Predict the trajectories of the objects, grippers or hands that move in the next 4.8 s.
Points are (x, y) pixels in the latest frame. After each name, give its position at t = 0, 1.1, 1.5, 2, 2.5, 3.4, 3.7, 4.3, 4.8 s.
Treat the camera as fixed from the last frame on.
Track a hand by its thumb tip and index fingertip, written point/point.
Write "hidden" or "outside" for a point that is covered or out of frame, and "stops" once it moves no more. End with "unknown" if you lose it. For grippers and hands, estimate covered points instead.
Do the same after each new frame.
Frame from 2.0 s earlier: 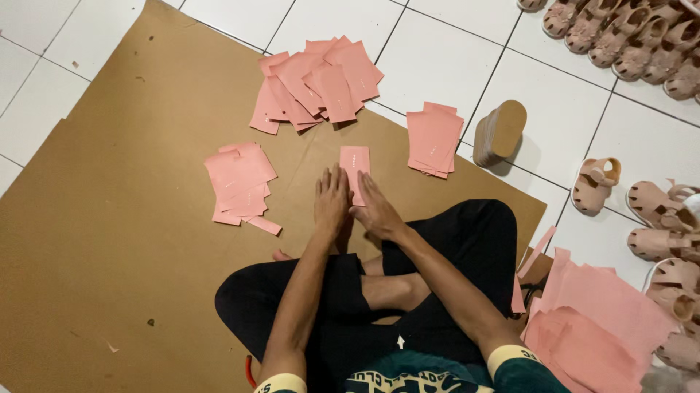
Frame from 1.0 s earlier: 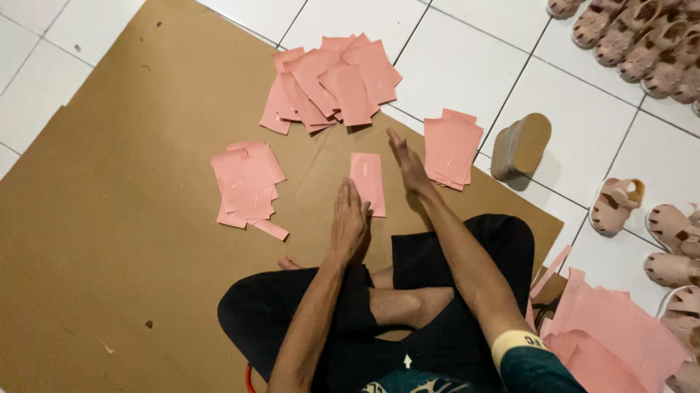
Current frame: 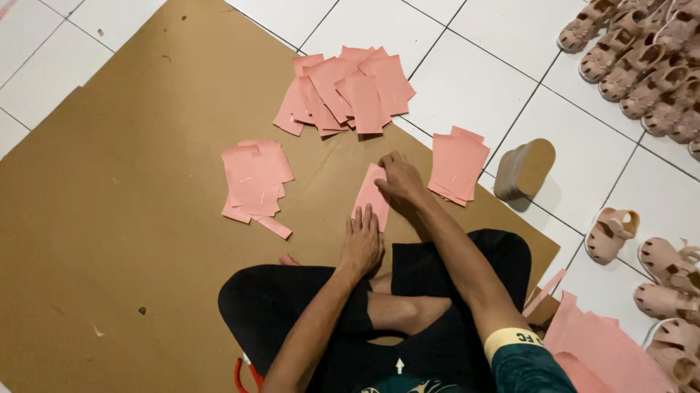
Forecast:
pink sheet with insole backing: (372, 196) (389, 178) (402, 188) (412, 187) (380, 99) (359, 105) stops
pink sheet: (256, 177) (256, 177) (256, 177) (256, 177) (256, 177) (256, 177) (256, 177) (255, 164) (312, 189)
brown cardboard insole: (535, 166) (535, 166) (535, 166) (535, 166) (535, 166) (531, 160) (555, 149) (311, 213) (384, 225)
left hand: (381, 234)/(371, 209) (389, 230)/(394, 223) (394, 235)/(400, 229) (409, 251)/(396, 224) (333, 269)/(335, 258) (325, 202)/(317, 192) (243, 174)/(234, 151) (251, 170)/(243, 168) (322, 206)/(319, 195)
right hand: (376, 180)/(382, 163) (426, 224)/(421, 218) (436, 220)/(425, 206) (432, 226)/(428, 215) (400, 144)/(406, 141) (514, 164)/(530, 164) (526, 164)/(562, 155) (320, 219)/(320, 210) (390, 206)/(375, 210)

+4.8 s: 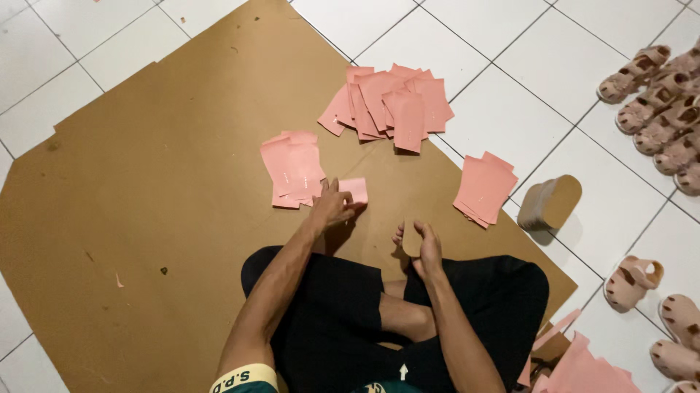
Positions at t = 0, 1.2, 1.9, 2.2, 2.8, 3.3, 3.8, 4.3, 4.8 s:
pink sheet: (348, 191) (402, 202) (394, 210) (392, 210) (400, 203) stops
brown cardboard insole: (413, 235) (428, 209) (429, 210) (435, 212) (447, 209) (422, 206) (412, 208) stops
left hand: (354, 209)/(352, 200) (405, 227)/(404, 199) (380, 202)/(361, 180) (374, 223)/(367, 211) (375, 213)/(374, 191) (372, 231)/(379, 210) (372, 238)/(378, 213) stops
right hand: (420, 220)/(404, 222) (431, 198)/(418, 193) (430, 196)/(422, 190) (438, 200)/(429, 195) (443, 209)/(448, 202) (420, 203)/(429, 198) (410, 208)/(422, 201) stops

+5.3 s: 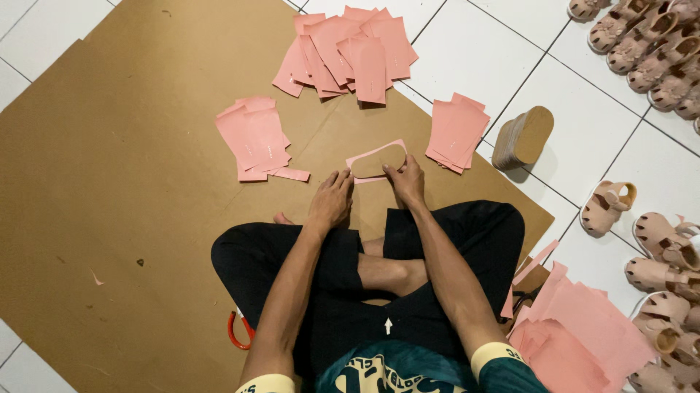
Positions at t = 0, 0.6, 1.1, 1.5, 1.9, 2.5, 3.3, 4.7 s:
pink sheet: (376, 160) (376, 161) (377, 162) (379, 162) (385, 159) (400, 84) (407, 0) (392, 148)
brown cardboard insole: (378, 162) (378, 162) (380, 163) (380, 163) (386, 157) (401, 89) (410, 12) hidden
left hand: (351, 201)/(351, 173) (349, 197)/(353, 170) (350, 200)/(352, 171) (356, 196)/(354, 172) (362, 175)/(359, 171) (362, 129)/(373, 121) (375, 126)/(378, 104) (358, 194)/(346, 174)
right hand: (383, 163)/(395, 158) (382, 164)/(398, 160) (398, 160)/(412, 158) (397, 164)/(419, 156) (414, 146)/(420, 145) (412, 136)/(406, 127) (416, 112)/(414, 88) (403, 173)/(416, 163)

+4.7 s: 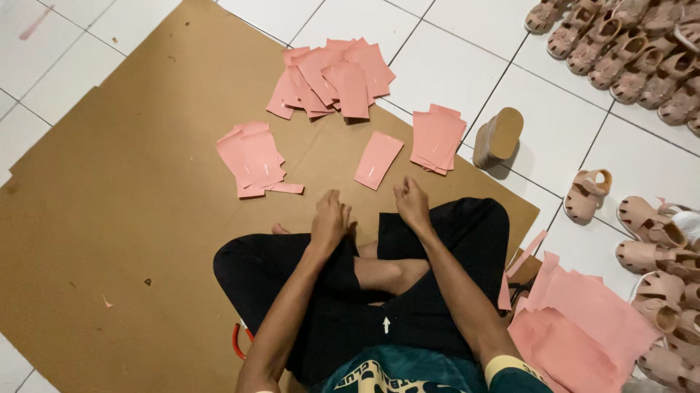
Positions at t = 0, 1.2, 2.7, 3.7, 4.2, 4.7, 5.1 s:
pink sheet: (378, 159) (382, 168) (362, 165) (368, 164) (367, 175) (371, 171) (372, 171)
left hand: (350, 204)/(337, 186) (389, 209)/(382, 184) (344, 187)/(339, 168) (378, 202)/(360, 174) (380, 217)/(366, 187) (379, 219)/(369, 193) (381, 215)/(367, 184)
right hand: (390, 181)/(403, 172) (381, 150)/(386, 135) (334, 204)/(349, 170) (374, 160)/(386, 142) (360, 139)/(376, 125) (346, 189)/(361, 155) (390, 141)/(392, 141)

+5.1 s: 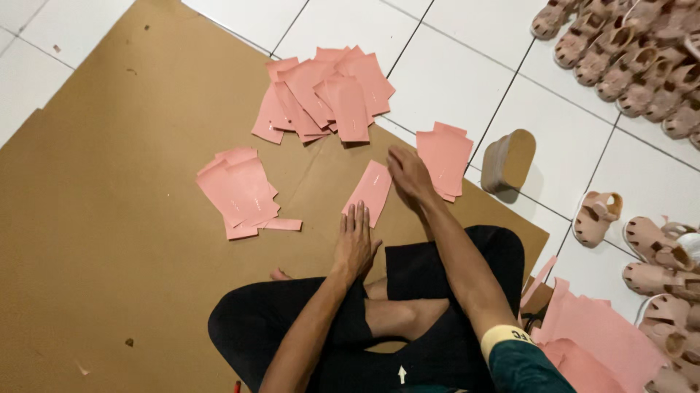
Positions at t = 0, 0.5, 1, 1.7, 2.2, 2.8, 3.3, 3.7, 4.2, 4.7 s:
pink sheet: (370, 193) (364, 197) (345, 242) (342, 247) (343, 240) (347, 243) (350, 241) (344, 222) (400, 218) (419, 201)
brown cardboard insole: hidden hidden (348, 243) (349, 246) (343, 240) (351, 244) (354, 242) (344, 224) (400, 219) (420, 203)
left hand: (381, 240)/(364, 207) (377, 224)/(370, 216) (384, 247)/(387, 243) (385, 256)/(394, 254) (382, 253)/(388, 258) (388, 255)/(393, 250) (391, 259)/(397, 253) (373, 246)/(372, 249) (400, 260)/(397, 245) (391, 248)/(389, 240)
right hand: (389, 162)/(390, 159) (398, 205)/(395, 195) (405, 253)/(412, 245) (405, 258)/(414, 243) (444, 226)/(434, 222) (404, 252)/(411, 245) (402, 252)/(415, 248) (435, 230)/(429, 227) (438, 230)/(417, 230) (414, 232)/(405, 236)

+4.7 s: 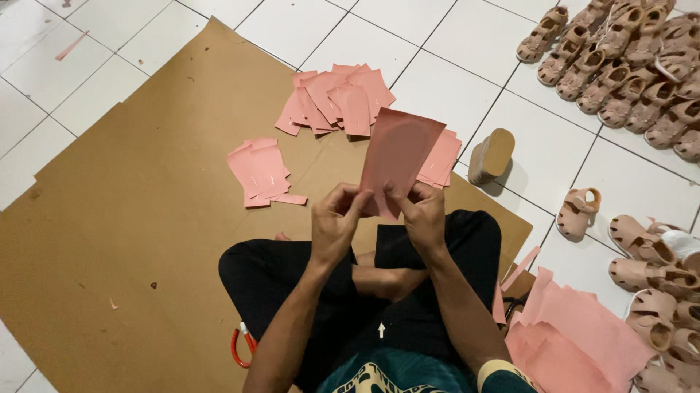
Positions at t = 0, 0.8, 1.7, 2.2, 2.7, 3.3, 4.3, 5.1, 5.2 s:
pink sheet: (395, 162) (402, 121) (387, 138) (375, 188) (377, 199) (375, 180) (358, 195) (367, 107) (364, 74)
brown cardboard insole: (396, 163) (402, 126) (388, 140) hidden hidden hidden hidden (367, 107) (365, 76)
left hand: (368, 193)/(371, 195) (385, 188)/(382, 173) (366, 199)/(371, 187) (373, 250)/(372, 221) (377, 247)/(374, 219) (368, 189)/(366, 164) (352, 217)/(346, 195) (322, 207)/(313, 202) (325, 208)/(318, 202)
right hand: (391, 187)/(386, 196) (403, 150)/(389, 156) (392, 162)/(387, 162) (356, 214)/(367, 190) (353, 197)/(368, 167) (423, 171)/(412, 168) (364, 153)/(368, 148) (394, 131)/(398, 125) (386, 104)/(391, 102)

